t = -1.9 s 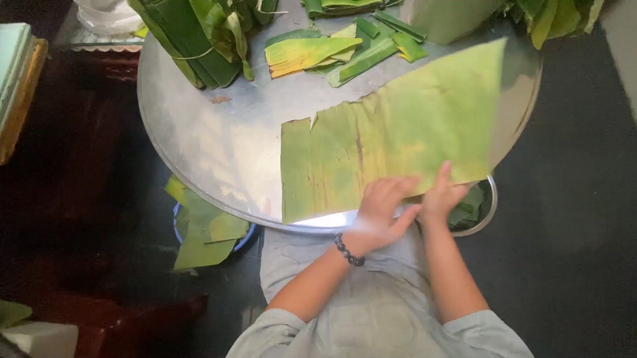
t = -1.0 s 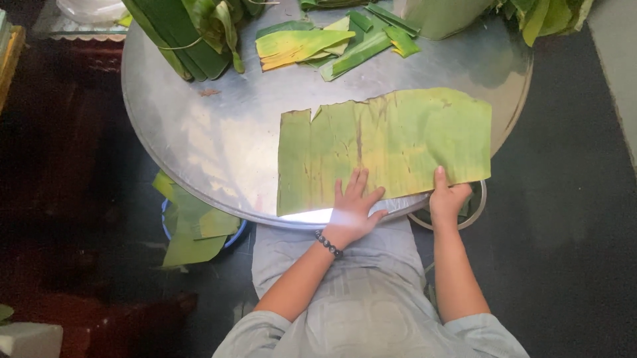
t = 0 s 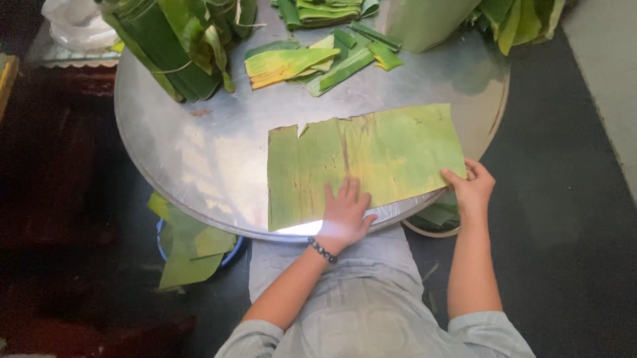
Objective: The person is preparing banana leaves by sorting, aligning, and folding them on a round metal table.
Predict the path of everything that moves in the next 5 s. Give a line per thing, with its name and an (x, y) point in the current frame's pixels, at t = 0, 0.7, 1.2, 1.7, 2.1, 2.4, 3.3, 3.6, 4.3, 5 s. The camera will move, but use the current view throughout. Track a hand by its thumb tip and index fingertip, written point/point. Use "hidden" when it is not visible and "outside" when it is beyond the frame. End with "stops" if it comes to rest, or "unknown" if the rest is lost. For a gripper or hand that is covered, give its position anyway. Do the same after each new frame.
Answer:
brown-streaked yellow-green banana leaf: (363, 163) (356, 161) (361, 163) (355, 167) (358, 167) (352, 168) (297, 174) (330, 156) (330, 156) (328, 168)
light green rectangular banana leaf piece: hidden hidden hidden hidden hidden hidden (373, 175) (338, 187) (327, 199) (421, 147)
left hand: (375, 218)/(367, 199) (398, 205)/(399, 176) (393, 202)/(388, 178) (386, 211)/(391, 183) (386, 213)/(395, 183) (385, 216)/(396, 184) (370, 217)/(379, 178) (297, 225)/(308, 181) (279, 207)/(273, 193) (296, 209)/(283, 196)
right hand: (443, 171)/(463, 162) (421, 159)/(432, 159) (441, 161)/(452, 159) (439, 158)/(443, 163) (452, 152)/(456, 155) (435, 156)/(440, 158) (436, 158)/(443, 148) (398, 161)/(393, 167) (355, 236)/(352, 239) (458, 154)/(467, 149)

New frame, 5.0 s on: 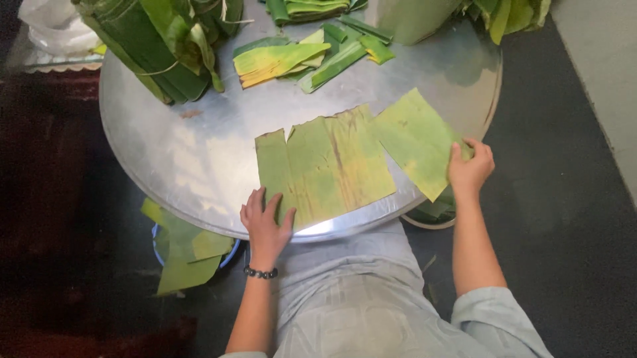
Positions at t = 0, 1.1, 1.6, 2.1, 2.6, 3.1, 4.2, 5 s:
brown-streaked yellow-green banana leaf: (325, 167) (300, 168) (293, 171) (347, 176) (494, 167) (285, 175) (318, 55) (316, 64)
stack of dark green banana leaves: (314, 9) (314, 9) (314, 9) (314, 9) (314, 9) (314, 9) (314, 9) outside
left hand: (295, 210)/(281, 197) (304, 226)/(320, 201) (306, 225)/(319, 204) (304, 218)/(311, 203) (301, 203)/(290, 183) (267, 188)/(254, 180) (259, 149)/(251, 142) (311, 119)/(296, 102)
right hand: (456, 147)/(465, 142) (326, 212)/(339, 171) (332, 206)/(323, 177) (389, 203)/(398, 175) (545, 268)/(551, 223) (318, 208)/(327, 196) (347, 44)/(355, 24) (308, 23)/outside

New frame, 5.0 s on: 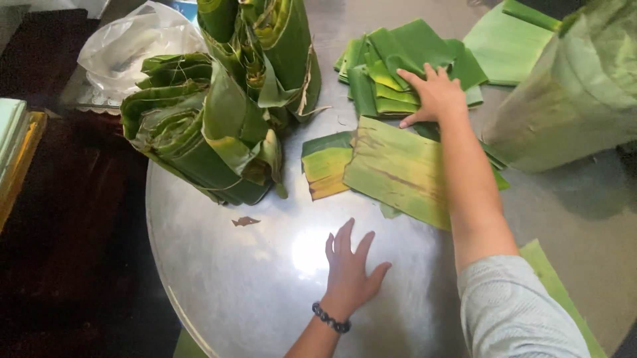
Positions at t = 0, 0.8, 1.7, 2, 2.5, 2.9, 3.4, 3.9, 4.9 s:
light green rectangular banana leaf piece: (559, 290) (559, 290) (559, 290) (559, 290) (529, 316) (526, 315) outside (554, 344) outside
stack of dark green banana leaves: (410, 70) (407, 53) hidden outside outside (362, 356) outside outside (354, 357)
left hand: (388, 263)/(372, 235) (379, 262)/(369, 238) (366, 270)/(355, 244) outside/(288, 330) outside/(258, 330) outside/(251, 334) outside/(254, 339) outside/(249, 335) outside/(248, 338)
right hand: (399, 128)/(398, 69) (428, 91)/(414, 52) outside outside outside outside outside outside outside

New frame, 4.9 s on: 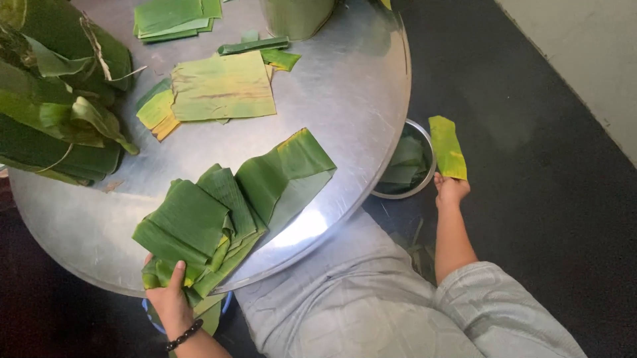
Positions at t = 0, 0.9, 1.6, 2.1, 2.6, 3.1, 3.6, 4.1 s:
light green rectangular banana leaf piece: (448, 148) (419, 188) (382, 188) (382, 188) (382, 188) (382, 188) (382, 188) hidden
stack of dark green banana leaves: (227, 214) (229, 213) (236, 215) (237, 215) (244, 210) (256, 197) (257, 181) (280, 168)
left hand: (181, 263)/(152, 254) (180, 263)/(154, 254) (184, 254)/(155, 252) (188, 259)/(158, 251) (198, 262)/(163, 249) (223, 269)/(177, 232) (222, 254)/(181, 236) (258, 246)/(234, 221)
right hand: (444, 177)/(449, 169) (435, 200)/(452, 196) (449, 145)/(452, 142) (290, 219)/(267, 204) (318, 190)/(296, 185) (241, 254)/(216, 204) (283, 175)/(280, 160) (344, 157)/(372, 136)

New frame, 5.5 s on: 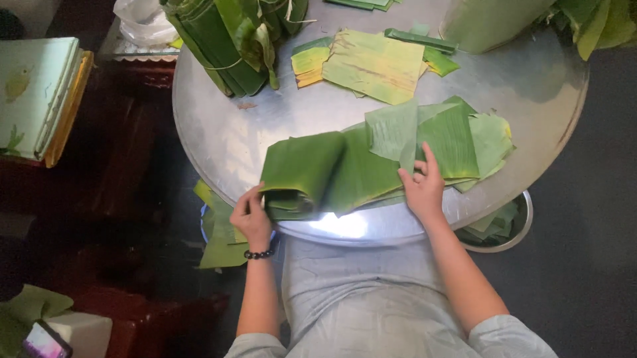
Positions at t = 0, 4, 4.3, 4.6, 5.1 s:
stack of dark green banana leaves: (380, 161) (393, 147) stops
left hand: (258, 191)/(262, 187) (266, 216)/(241, 199) (80, 338)/outside (89, 337)/(56, 353) (239, 231)/(239, 230)

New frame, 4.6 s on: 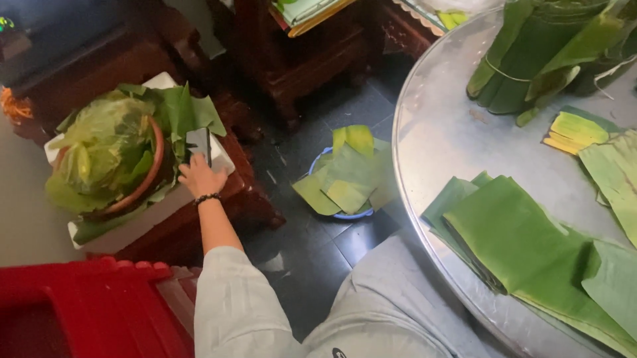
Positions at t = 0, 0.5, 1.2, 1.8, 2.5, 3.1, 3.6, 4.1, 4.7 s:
stack of dark green banana leaves: (547, 259) (547, 259) (539, 262) (541, 267) (529, 268) (536, 268) stops
left hand: (224, 169)/(203, 159) (386, 206)/(387, 205) (471, 258)/(486, 217) (477, 258)/(510, 247) (517, 313)/(552, 273) (510, 295)/(528, 256) stops
right hand: (558, 209)/(540, 208) (569, 356)/(566, 357) (554, 345)/(563, 341) (506, 295)/(543, 278) outside outside outside outside outside

